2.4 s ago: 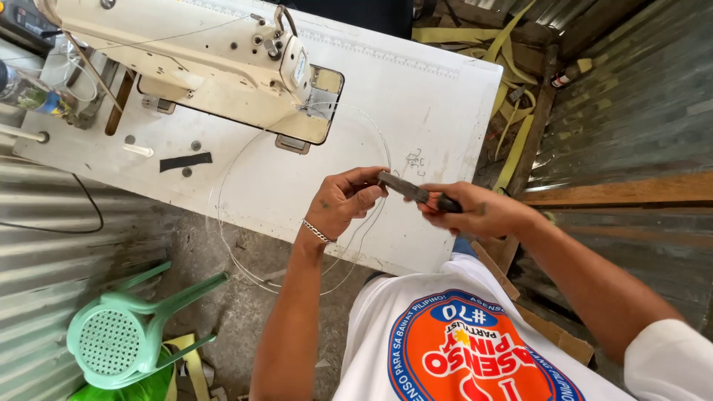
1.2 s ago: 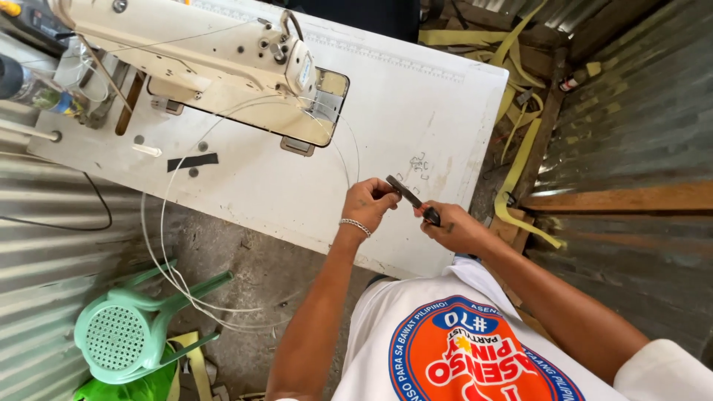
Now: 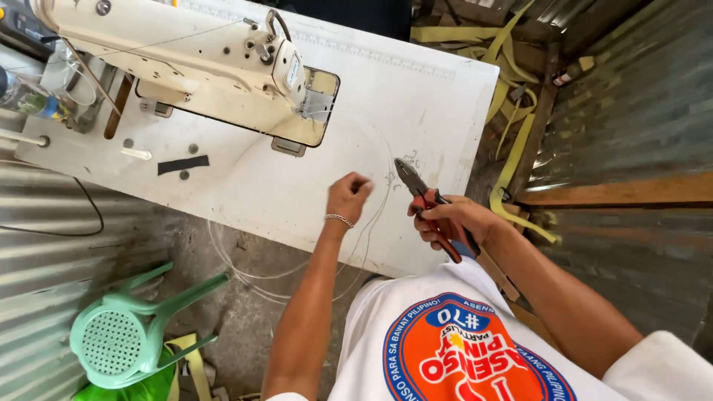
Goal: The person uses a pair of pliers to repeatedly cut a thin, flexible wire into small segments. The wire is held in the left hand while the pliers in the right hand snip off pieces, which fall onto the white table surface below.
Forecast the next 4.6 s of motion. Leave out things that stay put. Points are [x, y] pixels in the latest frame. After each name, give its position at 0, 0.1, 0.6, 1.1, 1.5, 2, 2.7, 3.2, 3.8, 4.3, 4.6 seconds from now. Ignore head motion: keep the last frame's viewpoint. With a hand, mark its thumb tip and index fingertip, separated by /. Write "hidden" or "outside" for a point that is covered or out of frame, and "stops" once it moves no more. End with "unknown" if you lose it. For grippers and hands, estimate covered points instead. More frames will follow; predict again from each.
pliers with red and black handles: [431, 204] [433, 198] [433, 194] [413, 197] [412, 197] [409, 201] [433, 202] [432, 201] [434, 209] [431, 207] [426, 205]
coil of thin silver wire: [301, 212] [294, 207] [288, 202] [288, 204] [289, 205] [314, 198] [312, 200] [294, 209] [344, 184] [298, 199] [295, 200]
left hand: [371, 184]/[371, 183] [365, 186]/[366, 183] [361, 178]/[369, 175] [366, 179]/[372, 176] [367, 178]/[373, 177] [364, 180]/[373, 161] [392, 187]/[398, 172] [388, 191]/[394, 172] [387, 201]/[388, 196] [407, 195]/[402, 190] [403, 194]/[401, 190]
right hand: [423, 215]/[414, 213] [426, 211]/[426, 214] [438, 219]/[424, 189] [419, 215]/[403, 181] [420, 214]/[403, 187] [417, 226]/[400, 226] [445, 223]/[430, 189] [443, 216]/[425, 196] [454, 233]/[429, 232] [431, 235]/[419, 194] [425, 227]/[420, 221]

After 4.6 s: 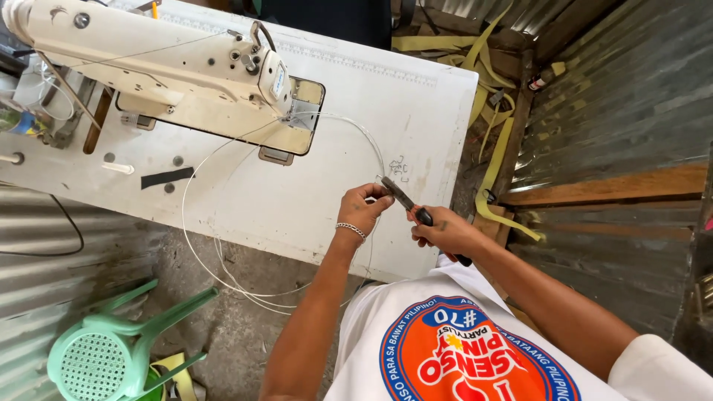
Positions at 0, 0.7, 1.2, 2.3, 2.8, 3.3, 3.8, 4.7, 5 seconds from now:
pliers with red and black handles: [414, 209] [412, 214] [406, 214] [421, 195] [395, 203] [391, 201] [389, 224] [399, 200] [398, 209]
coil of thin silver wire: [284, 209] [271, 209] [285, 217] [287, 213] [293, 213] [286, 213] [303, 207] [311, 198] [308, 202]
left hand: [392, 200]/[389, 195] [378, 197]/[379, 191] [373, 201]/[370, 212] [329, 176]/[332, 177] [346, 188]/[350, 182] [340, 188]/[345, 182] [344, 201]/[352, 186] [350, 194]/[361, 177] [350, 206]/[357, 195]
right hand: [414, 231]/[410, 225] [414, 240]/[401, 225] [414, 232]/[413, 217] [421, 216]/[422, 197] [398, 224]/[378, 191] [398, 214]/[377, 187] [400, 247]/[388, 246] [412, 215]/[388, 188] [402, 233]/[399, 234]

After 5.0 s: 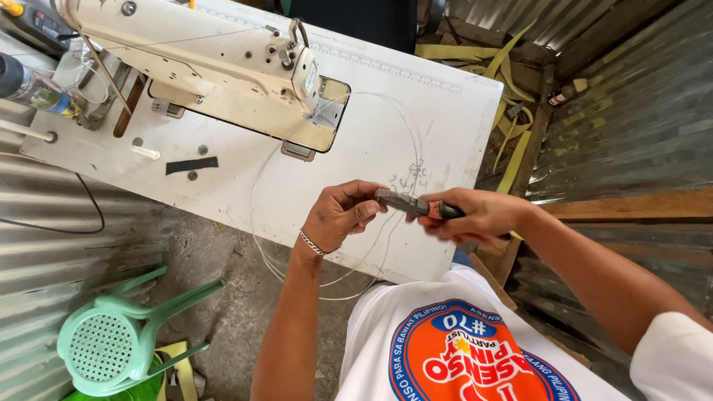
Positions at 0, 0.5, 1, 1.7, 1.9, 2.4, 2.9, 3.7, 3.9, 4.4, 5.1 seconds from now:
pliers with red and black handles: [426, 208] [443, 219] [435, 215] [434, 217] [436, 219] [427, 209] [446, 204] [429, 210] [429, 211] [434, 218] [440, 209]
coil of thin silver wire: [336, 195] [367, 188] [321, 198] [321, 197] [318, 199] [331, 204] [329, 202] [333, 202] [334, 200] [346, 195] [365, 165]
left hand: [378, 202]/[384, 192] [368, 207]/[372, 204] [410, 202]/[407, 201] [402, 198]/[404, 201] [399, 198]/[402, 200] [388, 193]/[389, 206] [367, 184]/[372, 185] [384, 188]/[389, 189] [384, 189]/[390, 190] [384, 200]/[393, 186] [388, 194]/[402, 172]
right hand: [428, 232]/[425, 233] [456, 241]/[425, 233] [438, 239]/[423, 201] [435, 236]/[426, 217] [442, 239]/[429, 217] [432, 228]/[430, 213] [446, 225]/[449, 228] [436, 228]/[417, 198] [432, 227]/[415, 197] [432, 244]/[429, 244] [450, 229]/[418, 195]

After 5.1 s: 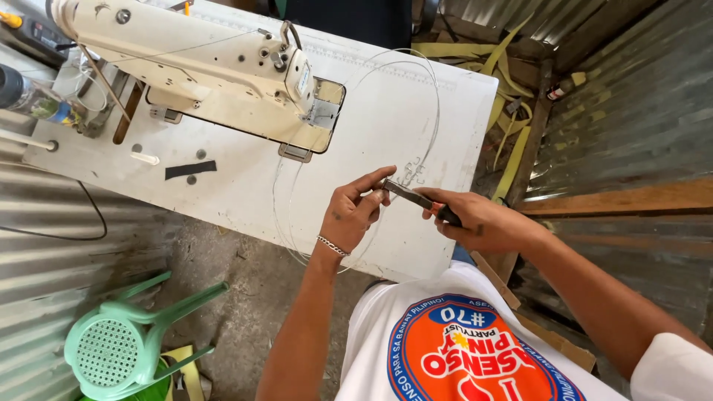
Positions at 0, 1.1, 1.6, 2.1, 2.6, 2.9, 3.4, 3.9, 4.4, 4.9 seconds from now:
pliers with red and black handles: [432, 206] [443, 205] [436, 232] [439, 224] [420, 215] [414, 212] [431, 225] [411, 209] [422, 220] [418, 207]
coil of thin silver wire: [356, 165] [363, 178] [385, 166] [352, 184] [328, 198] [326, 196] [335, 198] [337, 192] [343, 191] [329, 198]
left hand: [380, 193]/[393, 171] [402, 199]/[410, 175] [391, 214]/[393, 207] [418, 214]/[412, 211] [399, 207]/[397, 206] [392, 206]/[395, 210] [392, 200]/[393, 208] [378, 198]/[372, 207] [387, 191]/[384, 200] [383, 198]/[380, 203]
right hand: [442, 226]/[410, 193] [450, 221]/[431, 203] [454, 252]/[433, 260] [443, 248]/[428, 213] [424, 233]/[423, 231] [419, 232]/[413, 216] [428, 240]/[424, 238] [416, 227]/[415, 211] [417, 234]/[409, 228] [425, 225]/[421, 207]

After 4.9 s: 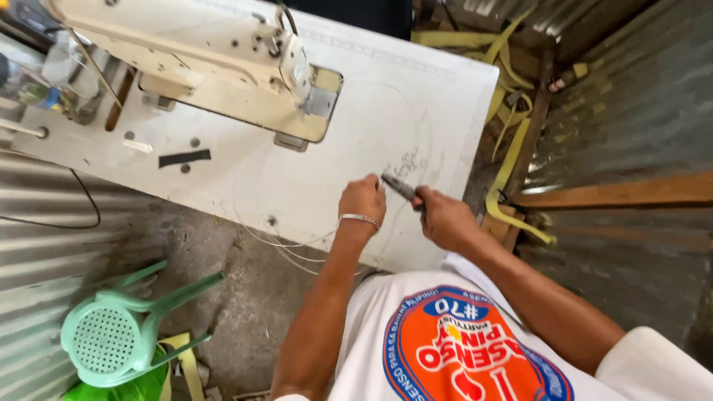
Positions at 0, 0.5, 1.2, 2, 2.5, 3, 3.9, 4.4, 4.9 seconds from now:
pliers with red and black handles: [414, 197] [429, 183] [421, 201] [422, 200] [416, 213] [426, 203] [429, 213] [437, 214] [428, 219]
coil of thin silver wire: [325, 187] [331, 188] [347, 172] [345, 173] [384, 151] [359, 160] [362, 160] [382, 181] [356, 169]
left hand: [380, 188]/[376, 193] [372, 184]/[371, 191] [379, 182]/[384, 182] [378, 184]/[383, 182] [375, 189]/[382, 176] [378, 189]/[390, 171] [382, 205]/[390, 186] [357, 208]/[360, 203] [404, 208]/[399, 205]
right hand: [422, 216]/[418, 197] [436, 204]/[434, 185] [424, 217]/[410, 185] [426, 212]/[409, 190] [418, 232]/[407, 240] [438, 219]/[411, 185] [426, 239]/[426, 242] [447, 237]/[416, 227] [429, 240]/[416, 205]

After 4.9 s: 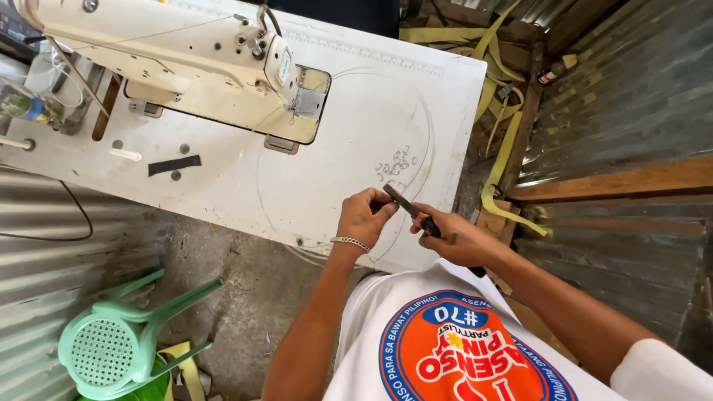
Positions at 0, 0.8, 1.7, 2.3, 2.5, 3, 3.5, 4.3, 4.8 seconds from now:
pliers with red and black handles: [420, 217] [405, 211] [401, 201] [403, 194] [413, 209] [411, 199] [425, 182] [428, 202] [425, 202]
coil of thin silver wire: [345, 169] [318, 180] [338, 176] [339, 170] [346, 163] [333, 178] [341, 174] [351, 159] [348, 161]
left hand: [396, 206]/[390, 203] [377, 207]/[380, 207] [367, 190]/[365, 200] [375, 187]/[370, 195] [381, 183]/[377, 191] [382, 193]/[380, 196] [383, 194]/[386, 192] [384, 182]/[388, 179] [381, 185]/[384, 177]
right hand: [421, 238]/[407, 203] [407, 230]/[396, 209] [404, 220]/[399, 202] [410, 216]/[405, 204] [407, 220]/[402, 216] [422, 219]/[417, 202] [427, 202]/[425, 185] [430, 221]/[412, 191] [427, 217]/[414, 200]

